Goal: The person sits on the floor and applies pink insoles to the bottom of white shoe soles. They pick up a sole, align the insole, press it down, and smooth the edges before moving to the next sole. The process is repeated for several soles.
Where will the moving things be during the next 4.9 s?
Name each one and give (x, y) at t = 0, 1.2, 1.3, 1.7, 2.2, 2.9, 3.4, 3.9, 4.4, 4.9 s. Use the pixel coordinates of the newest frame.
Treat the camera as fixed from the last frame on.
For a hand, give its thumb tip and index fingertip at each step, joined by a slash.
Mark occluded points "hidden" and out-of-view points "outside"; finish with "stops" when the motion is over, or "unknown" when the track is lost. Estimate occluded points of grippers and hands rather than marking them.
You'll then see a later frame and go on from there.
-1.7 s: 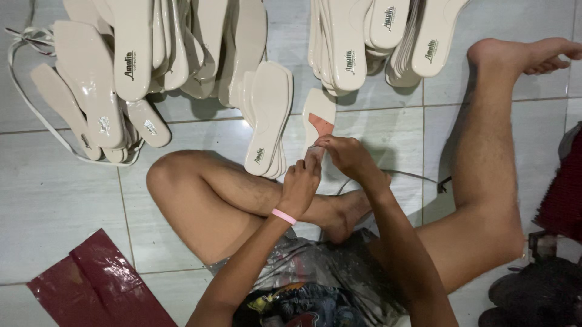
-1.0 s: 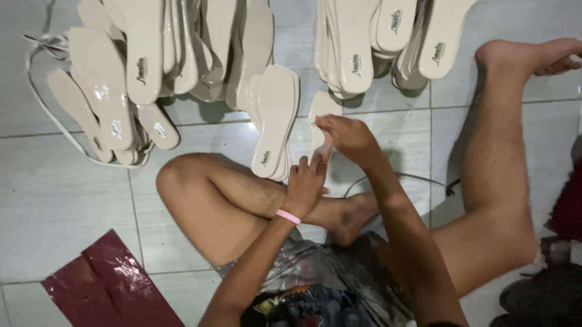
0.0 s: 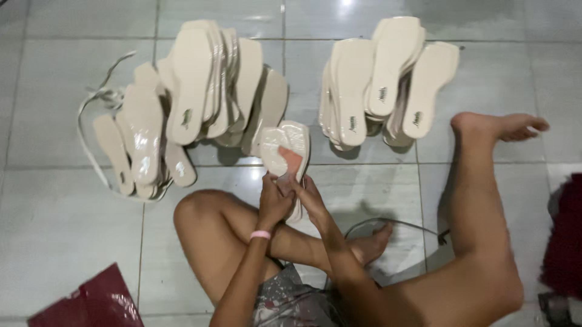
pink insole template: (289, 171) (262, 198) (282, 184) (409, 194) (322, 185) (288, 170) (288, 170) (288, 170) (257, 169) (220, 206)
stack of white soles: (296, 163) (344, 204) (340, 205) (364, 197) (443, 160) (431, 144) stops
stack of white soles: (191, 82) (191, 82) (191, 82) (191, 82) (191, 82) (204, 55) (263, 123) (297, 173) (303, 186) (298, 180)
left hand: (294, 189)/(274, 176) (254, 195)/(253, 188) (265, 183)/(265, 176) (362, 190)/(360, 186) (303, 192)/(296, 187) (240, 73)/(172, 41) (281, 161)/(248, 125) (277, 179)/(256, 160) (267, 183)/(260, 172) (228, 118)/(170, 94)
right hand: (291, 176)/(289, 175) (334, 217)/(345, 189) (332, 216)/(341, 190) (342, 221)/(358, 203) (412, 149)/(411, 148) (365, 162)/(373, 154) (317, 192)/(324, 168) (309, 188)/(322, 170) (316, 175)/(325, 164) (308, 156)/(322, 148)

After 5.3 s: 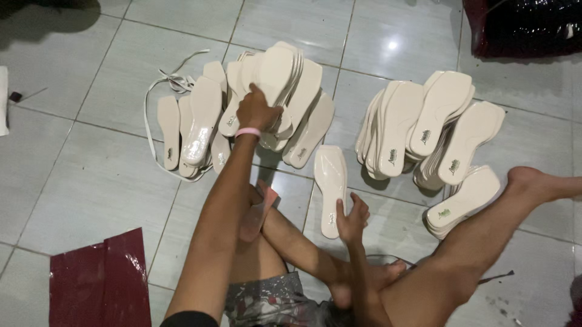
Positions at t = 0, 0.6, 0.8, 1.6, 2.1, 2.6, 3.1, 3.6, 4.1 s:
stack of white soles: (331, 191) (331, 191) (331, 191) (331, 191) (331, 191) (323, 181) (359, 204) (343, 205) (352, 216)
stack of white soles: (276, 84) (326, 200) (324, 227) (322, 228) (323, 199) (327, 196) hidden hidden hidden
left hand: (282, 111)/(253, 90) (323, 247)/(306, 211) (313, 236)/(314, 214) (313, 242)/(322, 229) (322, 204)/(306, 190) (296, 197)/(298, 189) (362, 216)/(371, 176) (304, 167)/(298, 152) (302, 168)/(294, 150)
right hand: (338, 202)/(354, 194) (323, 225)/(327, 213) (333, 228)/(319, 225) (333, 231)/(332, 224) (325, 200)/(345, 186) (321, 212)/(344, 194) (332, 220)/(361, 202) (339, 224)/(366, 203) (349, 228)/(376, 215)

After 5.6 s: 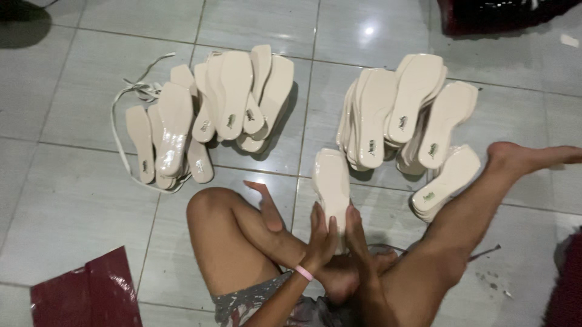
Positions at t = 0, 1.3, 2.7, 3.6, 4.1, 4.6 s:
stack of white soles: (332, 193) (304, 212) stops
stack of white soles: (234, 95) (272, 164) (341, 209) hidden hidden hidden
stack of white soles: hidden (229, 104) (236, 86) (344, 215) (385, 226) (350, 219)
left hand: (336, 219)/(318, 203) (282, 191)/(276, 161) (259, 111)/(232, 102) (316, 245)/(306, 214) (284, 177)/(272, 163) (286, 152)/(277, 142)
right hand: (384, 191)/(375, 177) (351, 224)/(355, 208) (338, 220)/(349, 200) (311, 241)/(318, 218) (335, 258)/(345, 231) (347, 224)/(367, 209)

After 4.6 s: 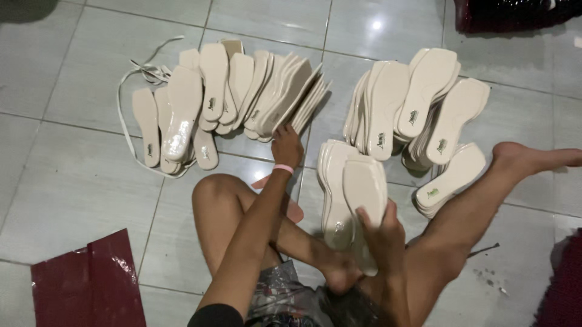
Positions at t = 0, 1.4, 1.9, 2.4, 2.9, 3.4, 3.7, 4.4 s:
stack of white soles: (366, 209) (334, 200) hidden hidden hidden hidden hidden hidden
left hand: (297, 138)/(288, 128) (303, 186)/(315, 178) (307, 191)/(325, 186) (299, 155)/(309, 143) (332, 136)/(342, 150) (335, 136)/(346, 156) (329, 134)/(342, 147) (281, 200)/(285, 195)
right hand: (359, 213)/(380, 199) (369, 192)/(357, 188) (354, 199)/(334, 193) (357, 239)/(373, 229) (325, 257)/(342, 246) (312, 266)/(329, 250) (322, 260)/(340, 242) (406, 233)/(395, 226)

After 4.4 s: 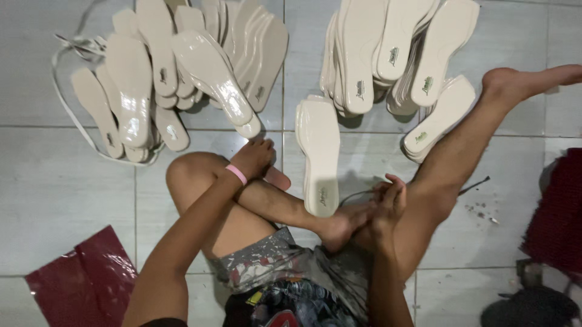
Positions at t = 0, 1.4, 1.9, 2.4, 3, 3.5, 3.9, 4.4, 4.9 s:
pink insole template: (273, 174) (326, 172) (324, 174) (322, 177) (324, 177) (324, 176) (324, 170) (321, 162) (321, 162)
left hand: (264, 165)/(268, 158) (313, 221)/(317, 187) (317, 221)/(319, 183) (316, 226)/(320, 181) (317, 225)/(323, 185) (318, 225)/(323, 185) (326, 218)/(323, 184) (323, 213)/(327, 184) (324, 216)/(325, 189)
right hand: (397, 184)/(386, 176) (333, 211)/(337, 187) (330, 211)/(336, 179) (332, 211)/(335, 178) (334, 212)/(337, 179) (333, 212)/(336, 179) (335, 210)/(343, 176) (337, 179)/(328, 173) (336, 178)/(327, 171)

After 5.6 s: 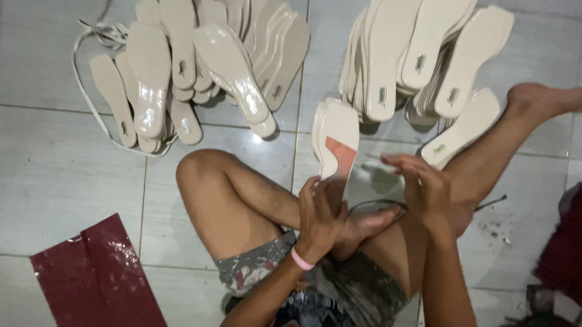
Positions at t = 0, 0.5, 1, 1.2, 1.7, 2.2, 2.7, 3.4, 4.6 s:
pink insole template: (338, 171) (285, 153) (266, 132) (284, 157) (333, 187) (335, 187) (339, 186) (339, 187) (339, 179)
thin marking pen: hidden (409, 182) (413, 200) (443, 217) hidden hidden hidden hidden hidden
white shoe sole: (336, 154) (282, 137) (277, 111) (309, 137) (390, 184) stops
left hand: (345, 201)/(325, 177) (296, 176)/(271, 154) (279, 148)/(259, 136) (297, 183)/(285, 173) (340, 211)/(325, 193) (330, 236)/(335, 192) (335, 235)/(344, 192) (335, 233)/(345, 192) (336, 230)/(344, 200)
right hand: (404, 159)/(391, 157) (426, 184)/(409, 178) (438, 205)/(421, 199) (459, 216)/(441, 211) (430, 228)/(430, 223) (347, 227)/(353, 197) (346, 230)/(351, 195) (345, 230)/(350, 194) (375, 182)/(364, 177)

